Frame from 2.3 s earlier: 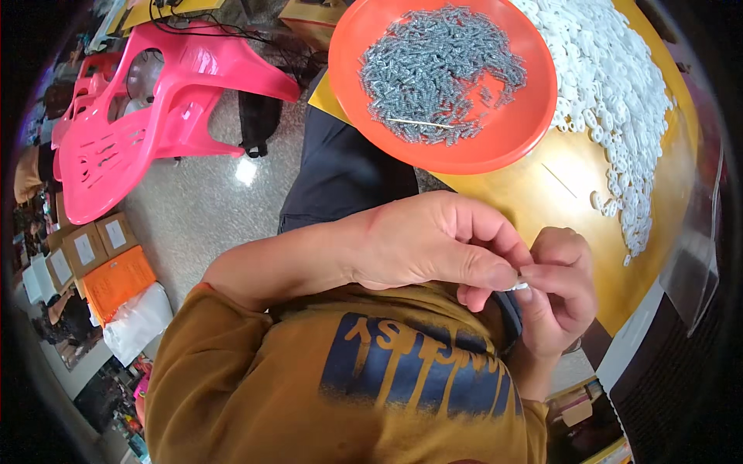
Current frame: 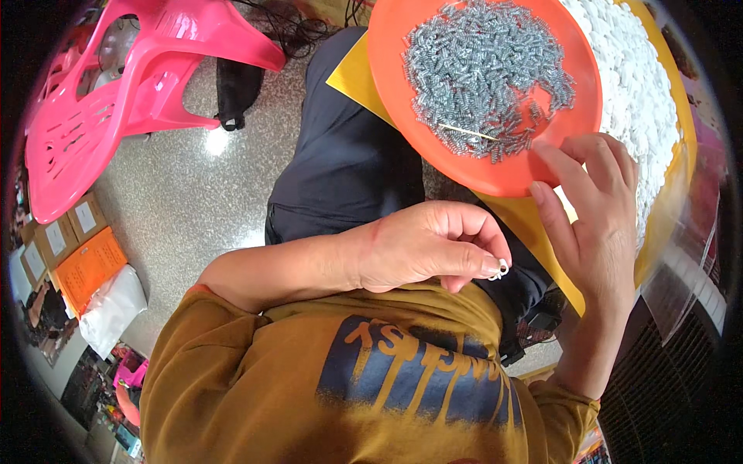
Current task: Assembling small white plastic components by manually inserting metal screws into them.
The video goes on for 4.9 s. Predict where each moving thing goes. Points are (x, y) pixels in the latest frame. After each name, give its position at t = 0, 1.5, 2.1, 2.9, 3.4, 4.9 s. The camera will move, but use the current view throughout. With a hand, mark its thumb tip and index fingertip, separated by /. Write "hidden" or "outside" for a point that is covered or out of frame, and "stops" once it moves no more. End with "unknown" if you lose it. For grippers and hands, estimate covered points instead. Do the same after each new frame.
white plastic cord-lock insert: hidden (500, 258) (522, 277) (528, 293) (527, 290) (518, 261)
small metal spring: hidden (548, 189) (542, 293) (532, 296) (529, 295) (526, 267)
right hand: (550, 187)/(557, 155) (566, 198)/(572, 184) (536, 300)/(549, 289) (528, 302)/(554, 289) (526, 299)/(549, 295) (603, 250)/(613, 245)

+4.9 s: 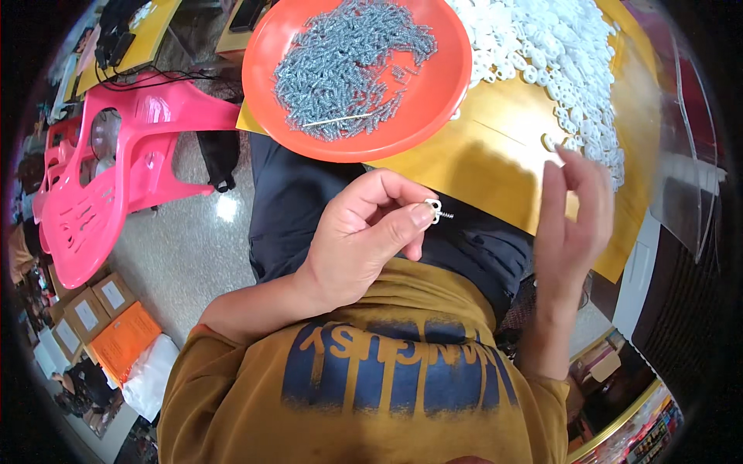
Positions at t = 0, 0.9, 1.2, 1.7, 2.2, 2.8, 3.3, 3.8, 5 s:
white plastic cord-lock insert: (433, 211) (452, 216) (469, 234) (468, 245) (465, 263) (450, 341) (447, 349) (449, 358) (453, 382)
small metal spring: (446, 215) (466, 223) (482, 243) (478, 255) hidden hidden hidden hidden hidden
white oval cord-lock shell: (549, 143) (545, 202) (503, 251) (491, 259) (486, 270) (466, 343) (464, 346) (461, 357) (455, 376)
left hand: (423, 215)/(427, 203) (435, 216)/(442, 202) (457, 230)/(465, 221) (459, 246)/(466, 236) (455, 269)/(462, 252) (438, 343)/(451, 320) (433, 351)/(450, 326) (432, 370)/(466, 329) (434, 381)/(446, 357)
right hand: (548, 169)/(557, 158) (548, 202)/(554, 185) (515, 258)/(512, 219) (501, 266)/(509, 233) (491, 275)/(500, 251) (481, 346)/(485, 322) (464, 354)/(476, 331) (463, 363)/(469, 347) (458, 396)/(458, 363)

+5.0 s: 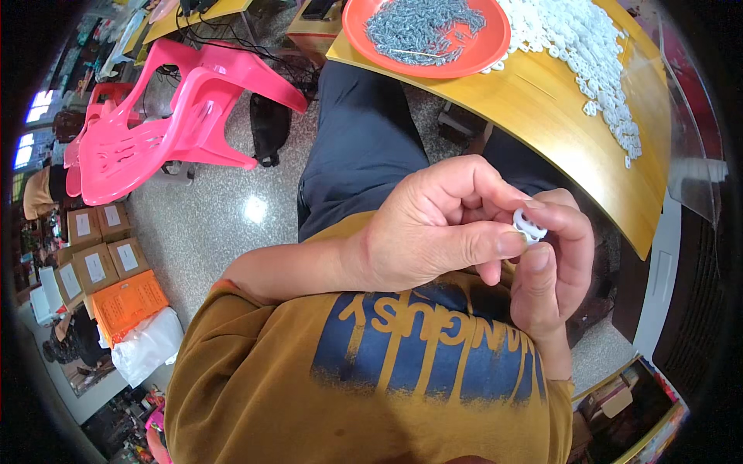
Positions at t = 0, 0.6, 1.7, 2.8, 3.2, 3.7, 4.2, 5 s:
white plastic cord-lock insert: (528, 234) (535, 234) (533, 232) (542, 80) (541, 72) outside hidden hidden
white oval cord-lock shell: (529, 225) (535, 224) (534, 224) (545, 75) (543, 66) outside hidden hidden
left hand: (507, 237)/(518, 202) (510, 242)/(517, 204) (512, 244)/(518, 203) (527, 80)/(534, 62) (528, 65)/(535, 56) outside outside (554, 92)/(561, 83)
right hand: (536, 253)/(531, 206) (553, 253)/(536, 198) (557, 250)/(538, 199) (606, 152)/(595, 126) unknown

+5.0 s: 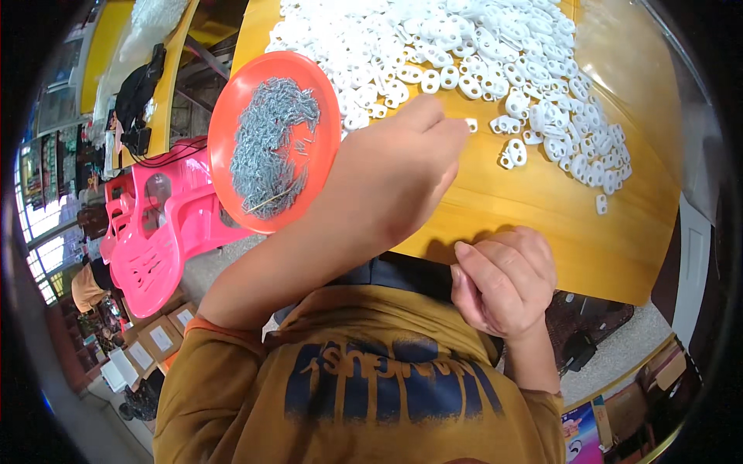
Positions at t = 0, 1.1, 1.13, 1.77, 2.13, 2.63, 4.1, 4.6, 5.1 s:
white plastic cord-lock insert: (470, 125) hidden hidden (347, 272) (349, 269) (350, 264) (349, 263) (350, 263) (340, 264)
left hand: (446, 152)/(457, 129) (427, 245)/(433, 218) (416, 259)/(422, 234) (343, 280)/(346, 268) (345, 278)/(349, 265) (347, 271)/(350, 261) stops
right hand: (465, 262)/(468, 249) (491, 243)/(489, 230) (492, 240)/(490, 226) (315, 176)/(318, 128) (317, 184)/(318, 141) (327, 196)/(324, 155) (324, 191)/(317, 153) (326, 178)/(316, 164) (357, 194)/(327, 185)

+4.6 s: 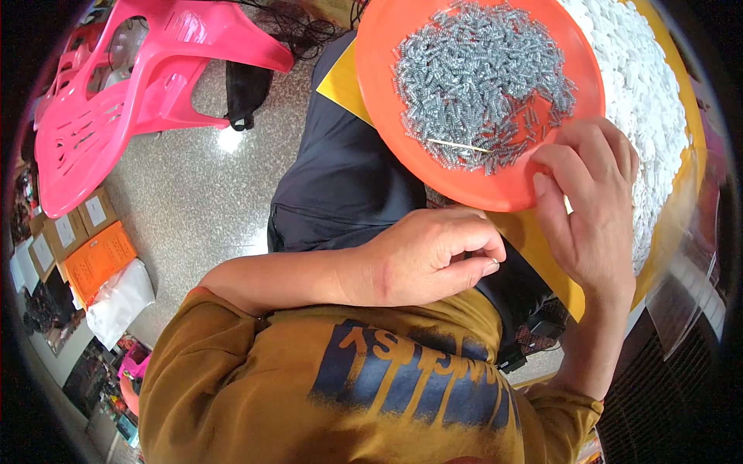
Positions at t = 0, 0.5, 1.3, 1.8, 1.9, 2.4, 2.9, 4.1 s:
white plastic cord-lock insert: (496, 261) (500, 264) (507, 269) (509, 308) (506, 313) (503, 327) (494, 336) (457, 402)
small metal spring: hidden (540, 197) (535, 273) (526, 322) (520, 331) (512, 340) (502, 338) (463, 402)
left hand: (488, 267)/(493, 256) (489, 267)/(495, 260) (498, 276)/(512, 267) (502, 305)/(512, 290) (499, 311)/(509, 296) (491, 324)/(510, 307) (480, 335)/(493, 328) (444, 400)/(463, 393)
right hand: (550, 179)/(557, 163) (572, 220)/(568, 199) (561, 261)/(575, 255) (530, 326)/(542, 315) (525, 335)/(537, 323) (519, 343)/(530, 331) (511, 344)/(517, 330) (467, 404)/(476, 399)

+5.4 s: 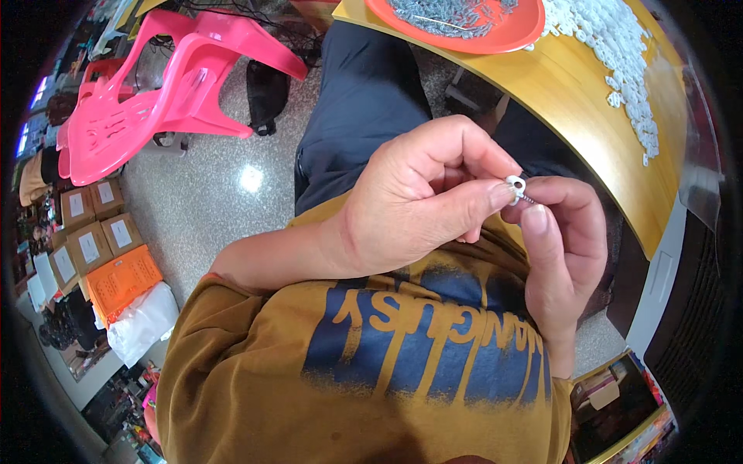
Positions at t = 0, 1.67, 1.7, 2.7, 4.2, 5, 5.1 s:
white plastic cord-lock insert: (514, 189) (543, 134) (544, 133) (541, 134) (551, 125) (558, 218) (555, 210)
small metal spring: (528, 200) (553, 141) (553, 140) (550, 141) (563, 131) (568, 222) (568, 220)
white oval cord-lock shell: hidden hidden hidden (610, 133) (581, 163) (566, 215) (558, 211)
left hand: (500, 195)/(510, 173) (535, 130)/(539, 121) (535, 130)/(539, 121) (535, 132)/(536, 124) (544, 120)/(545, 112) (556, 216)/(559, 193) (552, 208)/(555, 186)
right hand: (526, 213)/(533, 188) (620, 134)/(633, 113) (621, 133)/(633, 112) (615, 148)/(626, 136) (588, 161)/(580, 147) (593, 217)/(576, 194) (585, 212)/(568, 190)

